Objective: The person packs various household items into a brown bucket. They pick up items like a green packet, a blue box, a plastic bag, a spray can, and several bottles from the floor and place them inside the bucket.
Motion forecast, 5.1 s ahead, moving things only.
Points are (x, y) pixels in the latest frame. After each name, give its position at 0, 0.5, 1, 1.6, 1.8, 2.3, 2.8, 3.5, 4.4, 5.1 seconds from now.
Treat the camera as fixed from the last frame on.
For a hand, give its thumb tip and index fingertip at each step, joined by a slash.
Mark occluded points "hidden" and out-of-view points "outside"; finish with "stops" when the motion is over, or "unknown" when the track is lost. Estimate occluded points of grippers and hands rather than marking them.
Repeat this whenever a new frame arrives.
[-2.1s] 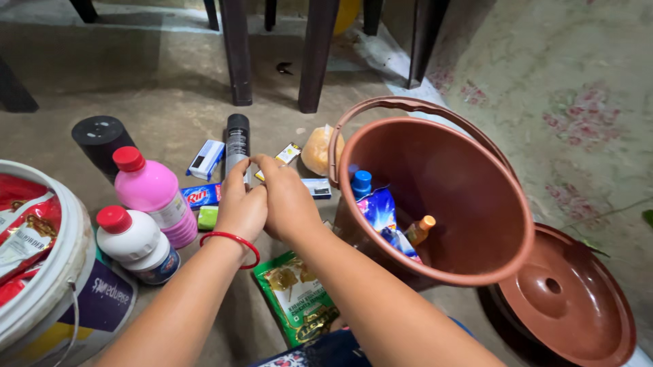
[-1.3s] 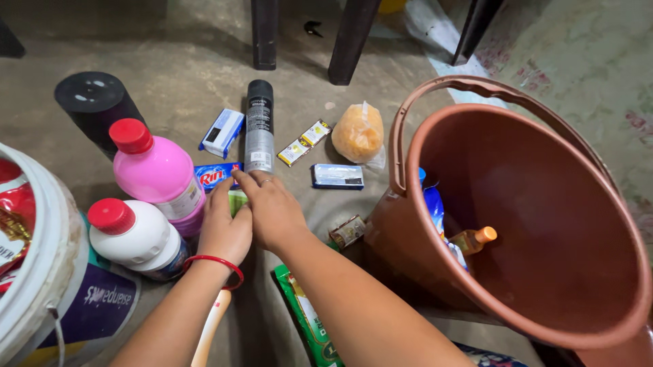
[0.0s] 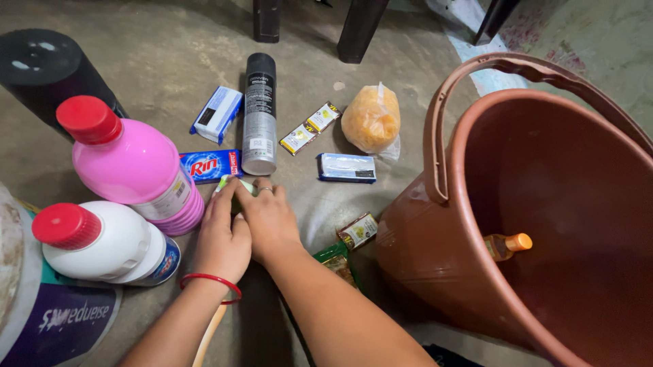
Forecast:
green soap packet: (235, 191) (251, 172) (302, 138) (443, 135) (537, 137) (614, 178) (515, 181) hidden (471, 229) (471, 229)
left hand: (239, 219)/(233, 180) (251, 208)/(251, 168) (283, 199)/(302, 136) (398, 209)/(427, 124) (472, 217)/(526, 128) (602, 235)/(608, 167) (528, 196)/(500, 195) (452, 235)/(445, 223) (508, 199)/(514, 187) (490, 208)/(503, 185)
right hand: (243, 220)/(236, 182) (252, 209)/(254, 167) (278, 185)/(296, 116) (378, 186)/(415, 117) (431, 190)/(477, 122) (514, 213)/(547, 156) (469, 225)/(485, 192) (438, 229)/(444, 191) (495, 191)/(490, 177) (480, 178)/(498, 149)

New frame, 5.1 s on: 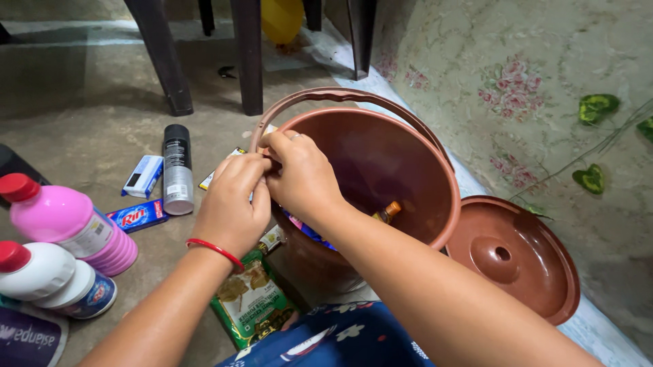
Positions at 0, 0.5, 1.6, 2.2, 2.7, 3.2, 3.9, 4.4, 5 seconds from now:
blue Rin detergent bar: (245, 190) (245, 190) (245, 190) (245, 190) (245, 190) (242, 187) (235, 195) (210, 189) (201, 192)
left hand: (263, 180)/(268, 166) (216, 180)/(220, 163) (190, 205)/(189, 187) (210, 206)/(210, 195) (214, 207)/(216, 197) (219, 210)/(220, 201) (217, 219)/(216, 207) (208, 214)/(208, 201) (202, 195)/(198, 183)
right hand: (265, 166)/(265, 148) (227, 171)/(220, 148) (202, 203)/(228, 162) (221, 207)/(248, 174) (227, 213)/(253, 184) (230, 210)/(241, 189) (221, 223)/(230, 212) (217, 207)/(224, 194) (207, 192)/(223, 188)

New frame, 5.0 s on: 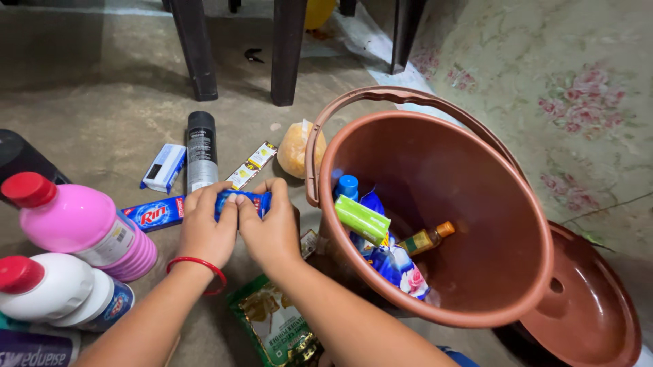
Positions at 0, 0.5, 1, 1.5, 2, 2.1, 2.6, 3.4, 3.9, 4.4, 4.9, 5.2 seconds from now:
blue Rin detergent bar: (243, 203) (251, 208) (299, 184) (376, 196) (367, 201) (363, 196) (363, 195) (360, 213) (357, 225) stops
left hand: (233, 199)/(228, 184) (231, 188)/(229, 177) (257, 147)/(259, 140) (355, 184)/(360, 157) (352, 203)/(353, 178) (352, 207)/(351, 173) (348, 205)/(340, 193) (362, 187)/(369, 166) (356, 174)/(360, 151) (307, 175)/(304, 144) (236, 188)/(232, 156) (218, 205)/(216, 168)
right hand: (241, 198)/(260, 194) (240, 203)/(259, 195) (286, 182)/(294, 167) (358, 191)/(349, 163) (354, 212)/(347, 190) (353, 206)/(343, 182) (352, 204)/(357, 186) (359, 189)/(358, 172) (359, 165)/(358, 153) (315, 168)/(313, 146) (248, 189)/(239, 159) (230, 208)/(222, 171)

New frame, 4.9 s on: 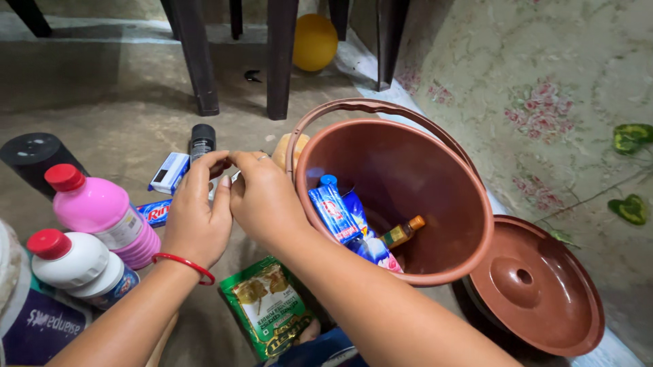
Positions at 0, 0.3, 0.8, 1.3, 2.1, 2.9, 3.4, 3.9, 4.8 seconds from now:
strip of yellow and white sachets: (247, 171) (247, 171) (247, 171) (247, 171) (247, 171) (235, 188) (225, 203) (222, 199) (210, 198)
left hand: (226, 179)/(223, 154) (212, 195)/(212, 165) (209, 212)/(206, 174) (212, 223)/(211, 189) (220, 210)/(222, 191) (219, 223)/(222, 197) (218, 234)/(221, 208) (217, 230)/(215, 197) (206, 214)/(199, 187)
right hand: (236, 179)/(229, 155) (222, 197)/(216, 168) (212, 214)/(216, 173) (218, 217)/(218, 179) (223, 207)/(228, 182) (234, 219)/(232, 207) (234, 235)/(231, 225) (240, 222)/(238, 217) (241, 206)/(231, 192)

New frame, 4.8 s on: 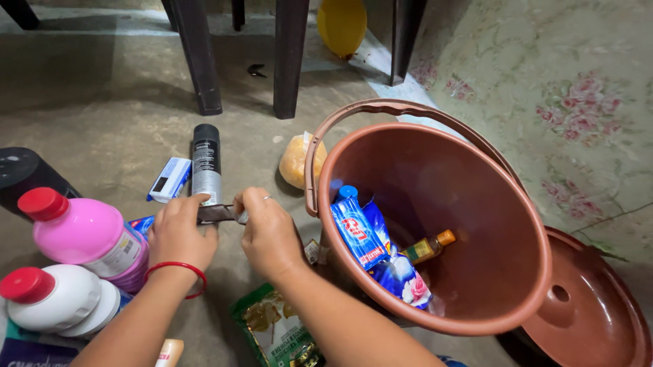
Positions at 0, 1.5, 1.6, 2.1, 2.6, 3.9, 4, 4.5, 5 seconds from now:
strip of yellow and white sachets: (219, 213) (249, 177) (253, 175) (286, 190) hidden hidden hidden hidden hidden
left hand: (213, 226)/(205, 196) (229, 173)/(247, 169) (238, 168)/(254, 164) (272, 174)/(288, 181) (337, 194)/(346, 197) (358, 214)/(369, 194) (358, 213)/(372, 196) (364, 210)/(376, 183) (341, 222)/(366, 179)
right hand: (254, 220)/(243, 206) (259, 195)/(247, 142) (261, 194)/(250, 140) (295, 212)/(275, 161) (361, 207)/(341, 174) (356, 236)/(353, 191) (361, 233)/(356, 192) (354, 206)/(361, 199) (338, 204)/(345, 185)

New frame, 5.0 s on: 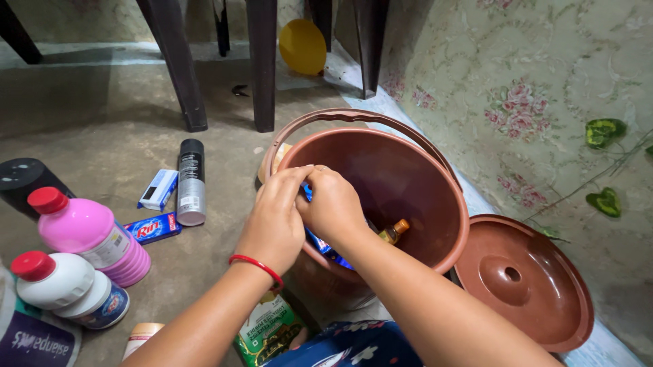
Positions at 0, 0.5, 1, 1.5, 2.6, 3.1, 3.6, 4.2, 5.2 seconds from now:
plastic bag of yellow grains: (276, 161) (276, 161) (276, 161) (276, 161) (276, 161) (269, 162) (260, 164) (233, 174) (182, 177)
left hand: (291, 205)/(309, 168) (249, 203)/(245, 162) (206, 210)/(205, 179) (207, 202)/(201, 177) (234, 182)/(228, 170) (236, 189)/(228, 177) (232, 193)/(223, 182) (217, 202)/(213, 192) (148, 169)/(172, 177)
right hand: (291, 192)/(298, 177) (247, 185)/(247, 146) (212, 201)/(227, 160) (226, 208)/(254, 162) (241, 185)/(272, 152) (255, 186)/(271, 161) (242, 187)/(252, 174) (225, 191)/(232, 189) (188, 161)/(190, 156)

